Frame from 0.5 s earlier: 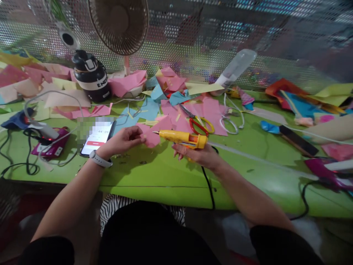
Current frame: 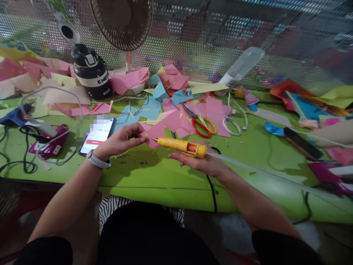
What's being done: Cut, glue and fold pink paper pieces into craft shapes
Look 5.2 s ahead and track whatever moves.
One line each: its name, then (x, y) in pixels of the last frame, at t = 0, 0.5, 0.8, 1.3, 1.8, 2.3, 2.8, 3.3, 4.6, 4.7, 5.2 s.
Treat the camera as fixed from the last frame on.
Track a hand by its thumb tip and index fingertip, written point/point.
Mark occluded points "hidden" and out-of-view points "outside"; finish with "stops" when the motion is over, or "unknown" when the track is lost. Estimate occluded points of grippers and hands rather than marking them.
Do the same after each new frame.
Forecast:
yellow hot glue gun: (183, 144) (181, 148) (179, 149) (180, 149) (185, 134) (188, 122) (188, 123) (186, 123) (195, 119) stops
translucent glue stick: (263, 171) (259, 177) (260, 178) (262, 183) (233, 194) (183, 179) (178, 179) (178, 176) (176, 165) stops
folded pink paper piece: (159, 130) (159, 130) (159, 131) (159, 131) (157, 139) stops
left hand: (149, 140)/(147, 139) (149, 140)/(148, 141) (149, 141)/(147, 141) (149, 141)/(148, 142) (151, 140)/(149, 130) (197, 154)/(198, 166) (191, 150)/(191, 162) (190, 147)/(190, 158) (187, 149)/(182, 154) (187, 150)/(183, 155) (186, 150)/(185, 156)

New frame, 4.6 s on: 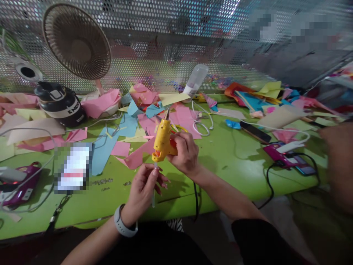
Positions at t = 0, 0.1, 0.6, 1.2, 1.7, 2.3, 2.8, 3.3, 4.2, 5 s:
yellow hot glue gun: (163, 139) (163, 139) (163, 140) (164, 141) (163, 142) (159, 140) (155, 141) (154, 141) (158, 141) (163, 132)
translucent glue stick: (154, 185) (154, 185) (155, 186) (154, 185) (154, 183) (151, 185) (148, 188) (145, 194) (150, 188) (150, 179)
left hand: (159, 169)/(159, 172) (159, 169)/(160, 173) (159, 170)/(162, 173) (157, 171)/(161, 172) (157, 170)/(161, 171) (156, 170)/(160, 171) (153, 168)/(158, 174) (151, 165)/(155, 172) (158, 171)/(161, 179) (157, 174)/(156, 178)
right hand: (163, 147)/(167, 135) (164, 147)/(168, 135) (166, 149)/(168, 137) (166, 152)/(167, 139) (165, 150)/(166, 138) (159, 151)/(169, 130) (160, 149)/(167, 131) (160, 150)/(163, 133) (165, 148)/(168, 131) (163, 142)/(168, 126)

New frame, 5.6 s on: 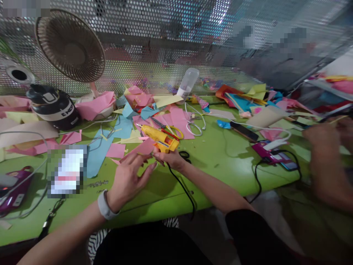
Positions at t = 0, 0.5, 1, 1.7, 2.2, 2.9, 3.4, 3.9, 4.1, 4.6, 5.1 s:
yellow hot glue gun: (159, 137) (153, 143) (138, 138) (145, 142) (143, 140) (144, 141) (142, 139) (140, 136) stops
left hand: (154, 165)/(151, 159) (161, 159)/(159, 146) (142, 151)/(145, 142) (140, 150)/(145, 146) (139, 147)/(145, 141) (139, 147)/(143, 145) (138, 147)/(142, 145) (135, 144)/(139, 137) (135, 143)/(138, 135) stops
right hand: (151, 155)/(155, 153) (145, 166)/(151, 131) (150, 157)/(156, 128) (163, 138)/(160, 137) (186, 163)/(182, 156) (192, 161)/(188, 158) (196, 160)/(197, 159) (192, 162)/(200, 155) (184, 161)/(195, 154) (185, 154)/(198, 147) (180, 154)/(197, 151)

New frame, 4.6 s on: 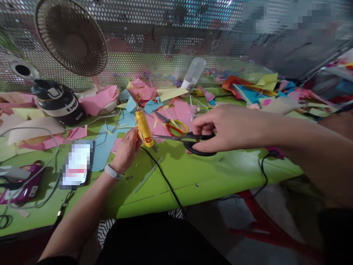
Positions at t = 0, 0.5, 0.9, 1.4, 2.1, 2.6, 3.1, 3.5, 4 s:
black scissors: (188, 140) (182, 141) (176, 137) (172, 137) (169, 137) (175, 138) (186, 146) (176, 140) (171, 139)
right hand: (192, 147)/(205, 140) (186, 147)/(204, 144) (180, 143)/(196, 138) (181, 137)/(201, 139) (179, 146)/(197, 140) (190, 147)/(201, 141) (197, 157)/(209, 149) (188, 146)/(206, 138) (185, 145)/(199, 139)

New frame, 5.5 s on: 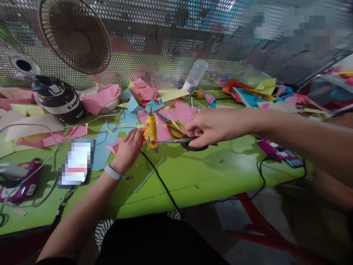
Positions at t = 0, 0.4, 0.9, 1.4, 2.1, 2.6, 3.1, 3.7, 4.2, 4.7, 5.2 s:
yellow hot glue gun: (151, 131) (146, 130) (144, 131) (151, 136) (149, 132) (150, 131) (152, 132) (150, 135) (153, 137) (157, 142) (157, 142)
black scissors: (184, 142) (186, 144) (181, 150) (176, 141) (191, 149) (189, 147) (187, 147) (188, 154) (185, 135) (182, 138) (185, 143)
left hand: (142, 139)/(144, 130) (142, 141)/(147, 134) (151, 147)/(157, 137) (155, 151)/(159, 145) (143, 138)/(144, 126) (142, 138)/(144, 126) (143, 139)/(144, 127) (145, 144)/(152, 133) (149, 148)/(156, 141) (152, 150)/(159, 143) (153, 151)/(158, 145)
right hand: (190, 147)/(202, 140) (191, 149)/(198, 146) (184, 159)/(184, 156) (177, 152)/(179, 147) (195, 156)/(209, 151) (197, 152)/(211, 146) (194, 151)/(208, 144) (195, 159)/(202, 156) (198, 125)/(193, 136) (192, 122)/(190, 137) (196, 129)/(198, 143)

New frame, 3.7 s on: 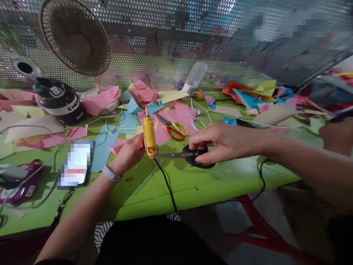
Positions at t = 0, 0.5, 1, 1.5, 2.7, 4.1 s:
yellow hot glue gun: (149, 136) (152, 138) (156, 143) (157, 143) (150, 140) (154, 146)
black scissors: (186, 155) (184, 137) (181, 140) (184, 144) (206, 137) (205, 148)
left hand: (144, 146)/(152, 135) (148, 149)/(155, 143) (151, 152)/(158, 144) (152, 152)/(158, 147) (146, 147)/(154, 137) (151, 149)/(154, 146)
right hand: (194, 161)/(201, 158) (197, 127)/(192, 138) (191, 124)/(189, 139) (195, 131)/(196, 145) (208, 142)/(210, 141) (155, 163)/(146, 140)

